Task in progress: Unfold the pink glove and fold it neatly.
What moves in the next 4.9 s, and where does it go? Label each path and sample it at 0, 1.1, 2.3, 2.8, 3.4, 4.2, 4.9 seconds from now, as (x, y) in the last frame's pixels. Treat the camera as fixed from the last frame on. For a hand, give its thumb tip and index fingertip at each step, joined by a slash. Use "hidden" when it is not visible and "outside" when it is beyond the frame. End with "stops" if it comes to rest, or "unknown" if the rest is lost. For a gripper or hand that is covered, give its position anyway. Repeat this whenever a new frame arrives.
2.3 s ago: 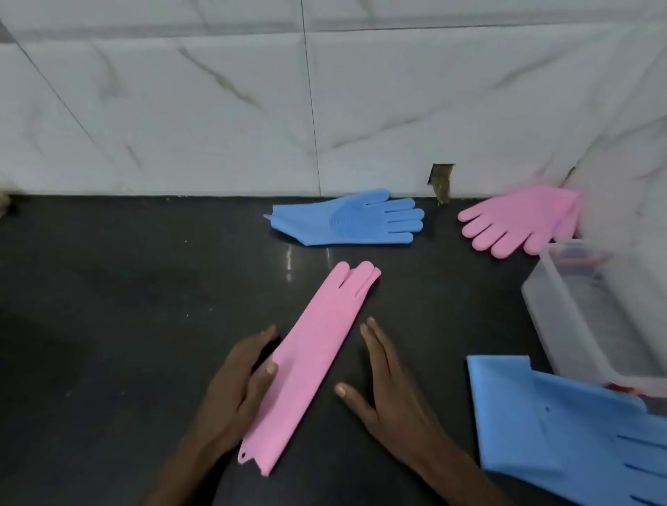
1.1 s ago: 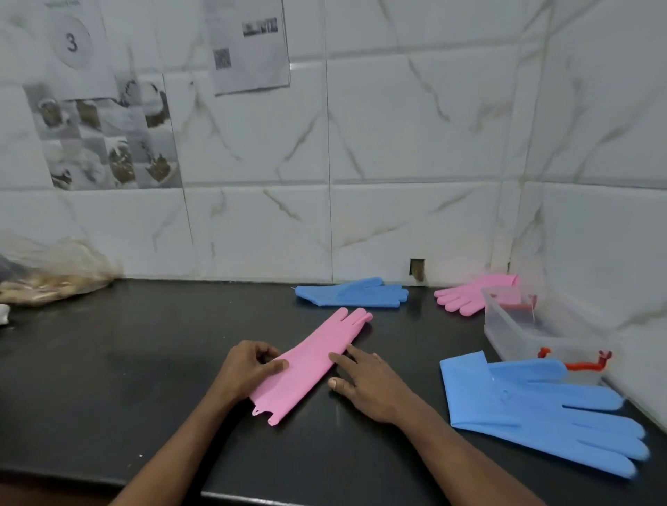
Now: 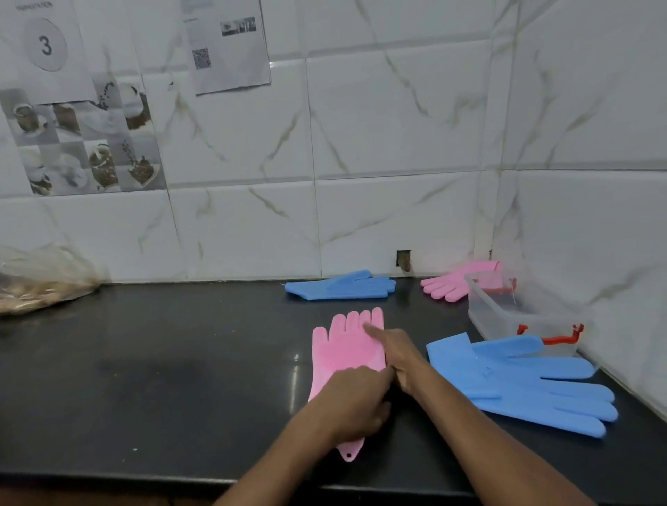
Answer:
pink rubber glove: (347, 362) (323, 306) (327, 367) (325, 372) stops
pink rubber glove: (462, 281) (462, 281) (462, 281) (462, 281) (466, 275) (386, 246) (364, 245)
left hand: (389, 401)/(391, 380) (287, 292)/(317, 286) (262, 350)/(263, 347) (327, 354)/(332, 349) (326, 350)/(333, 347) (328, 343)/(328, 322) (323, 243)/(271, 213)
right hand: (364, 324)/(363, 335) (370, 342)/(390, 306) (400, 349)/(404, 343) (405, 301)/(406, 299) (431, 292)/(432, 285) (401, 182)/(390, 185) (362, 148)/(342, 165)

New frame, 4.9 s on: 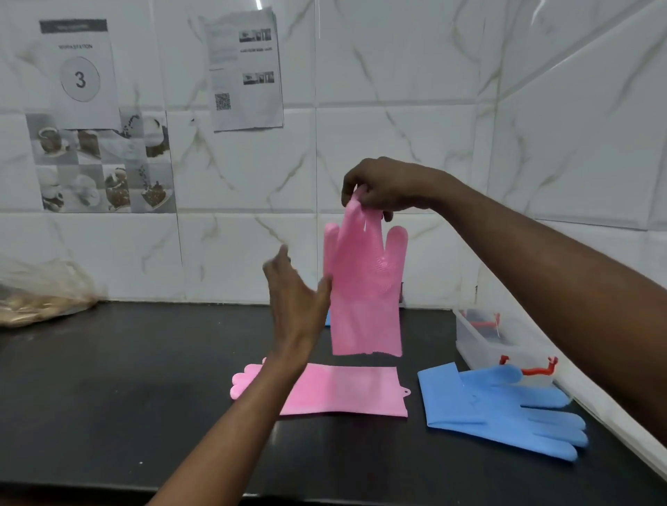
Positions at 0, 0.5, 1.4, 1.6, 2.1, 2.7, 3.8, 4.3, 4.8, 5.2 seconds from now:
pink rubber glove: (325, 389) (325, 389) (325, 389) (325, 389) (325, 389) (325, 389) (302, 392) (296, 395) (299, 394) (343, 408)
pink rubber glove: (366, 276) (373, 308) (332, 309) (327, 347) (315, 384) (319, 385) (310, 376) (306, 375) (311, 376) (342, 390)
left hand: (332, 273)/(287, 244) (373, 260)/(371, 263) (290, 286)/(297, 276) (277, 325)/(278, 325) (253, 352)/(250, 359) (247, 357)/(246, 361) (360, 398)/(349, 399) (356, 392)/(344, 397) (358, 397)/(347, 399) (322, 364)/(320, 374)
right hand: (370, 195)/(351, 208) (334, 243)/(330, 236) (385, 336)/(380, 337) (387, 332)/(392, 332) (379, 366)/(388, 366) (384, 374)/(395, 366) (376, 367)/(396, 377) (377, 361)/(392, 376) (379, 364)/(402, 355) (396, 389)/(415, 366)

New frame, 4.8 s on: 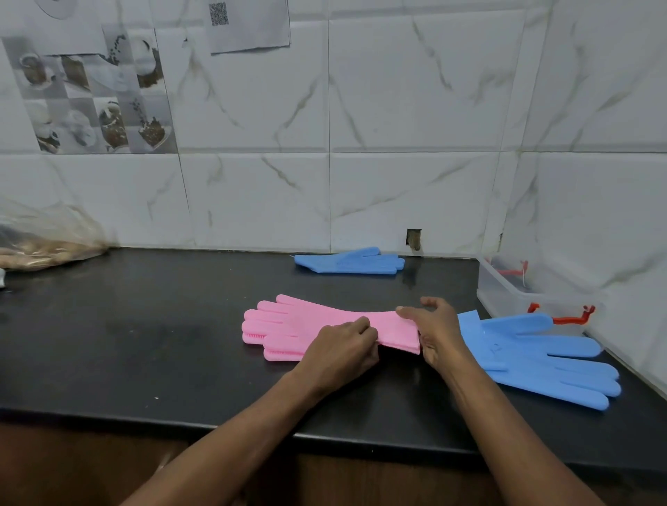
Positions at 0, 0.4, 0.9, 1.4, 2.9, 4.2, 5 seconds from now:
pink rubber glove: (313, 338) (356, 352) (364, 356) (351, 352) (362, 353) (311, 344) (278, 300)
pink rubber glove: (325, 320) (359, 336) (362, 334) (355, 333) (363, 330) (316, 328) (280, 290)
left hand: (374, 342)/(362, 344) (337, 309)/(335, 319) (341, 347)/(360, 346) (338, 341)/(353, 339) (360, 342)/(358, 326) (300, 297)/(296, 306) (254, 290)/(260, 278)
right hand: (397, 310)/(421, 302) (414, 336)/(434, 313) (387, 313)/(386, 249) (384, 346)/(384, 340) (375, 337)/(397, 334) (326, 333)/(324, 327) (268, 300)/(282, 301)

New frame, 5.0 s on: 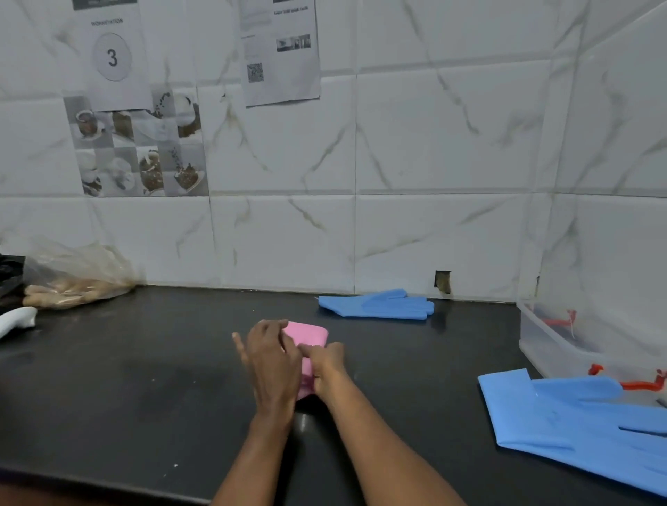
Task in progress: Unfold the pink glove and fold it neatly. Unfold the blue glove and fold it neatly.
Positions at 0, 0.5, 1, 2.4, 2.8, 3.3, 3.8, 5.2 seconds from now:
pink rubber glove: (307, 353) (294, 336) (313, 339) (295, 355) stops
pink rubber glove: (307, 339) (296, 331) (312, 332) (298, 344) stops
blue rubber glove: (584, 423) (584, 423) (584, 423) (514, 429) (506, 423) (493, 424) (498, 394) (454, 344)
left hand: (281, 339)/(287, 326) (302, 355)/(304, 347) (314, 340)/(319, 341) (345, 356)/(349, 365) (356, 362)/(362, 368) (435, 398)/(415, 364) (426, 342)/(429, 349) (451, 261)/(450, 265)
right hand: (294, 350)/(309, 351) (311, 342)/(319, 318) (428, 355)/(428, 344) (513, 418)/(532, 419) (433, 441)/(455, 403) (592, 430)/(617, 416) (601, 429)/(603, 408) (461, 275)/(476, 234)

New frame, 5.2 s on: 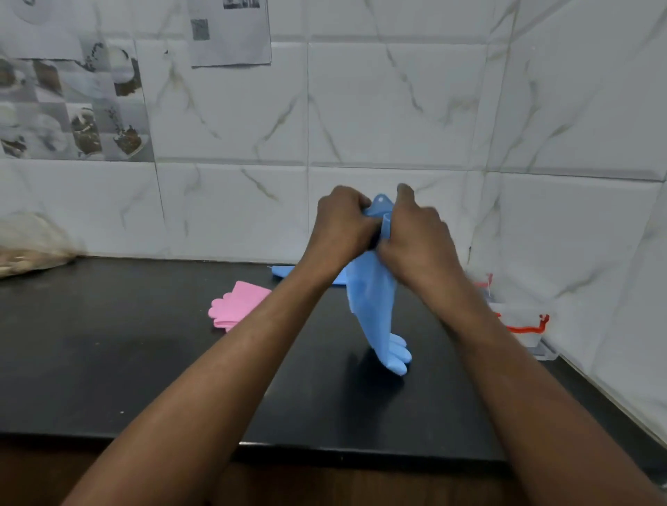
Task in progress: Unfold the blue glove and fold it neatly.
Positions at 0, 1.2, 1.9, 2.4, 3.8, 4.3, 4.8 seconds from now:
blue rubber glove: (373, 292) (353, 359) (353, 368) stops
blue rubber glove: (287, 272) (287, 272) (287, 272) (287, 272) (381, 303) (364, 300) (378, 260)
left hand: (376, 222)/(371, 224) (289, 329)/(292, 307) (325, 322)/(322, 324) (330, 332)/(331, 329) (319, 325)/(317, 333) (318, 306)/(307, 326) (316, 287)/(372, 315)
right hand: (384, 234)/(398, 200) (443, 354)/(445, 356) (409, 350)/(401, 332) (326, 285)/(332, 274) (423, 284)/(426, 300) (394, 299)/(395, 296) (396, 205)/(374, 207)

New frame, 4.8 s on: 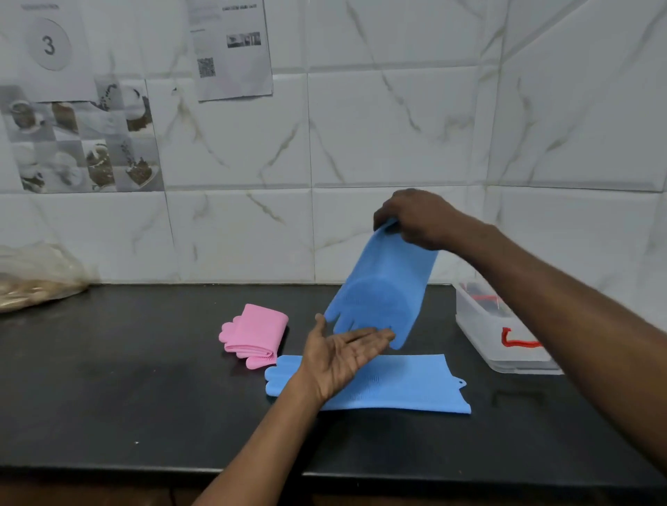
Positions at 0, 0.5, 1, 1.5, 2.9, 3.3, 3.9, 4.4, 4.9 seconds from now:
blue rubber glove: (384, 284) (391, 295) (382, 302) (363, 327) (363, 374) (360, 372) (364, 376) (363, 376) (355, 368)
left hand: (324, 308)/(381, 334) (317, 292)/(382, 303) (362, 301)/(375, 280) (281, 289)/(314, 299) (290, 346)/(281, 355) (278, 347)/(277, 352) (294, 338)/(285, 338) (294, 339)/(284, 338) (416, 399)/(413, 369)
right hand: (399, 225)/(377, 227) (439, 261)/(410, 257) (457, 325)/(414, 340) (423, 313)/(426, 305) (436, 357)/(442, 350) (441, 358)/(447, 348) (447, 359)/(455, 350) (458, 373)/(459, 357) (467, 364)/(474, 380)

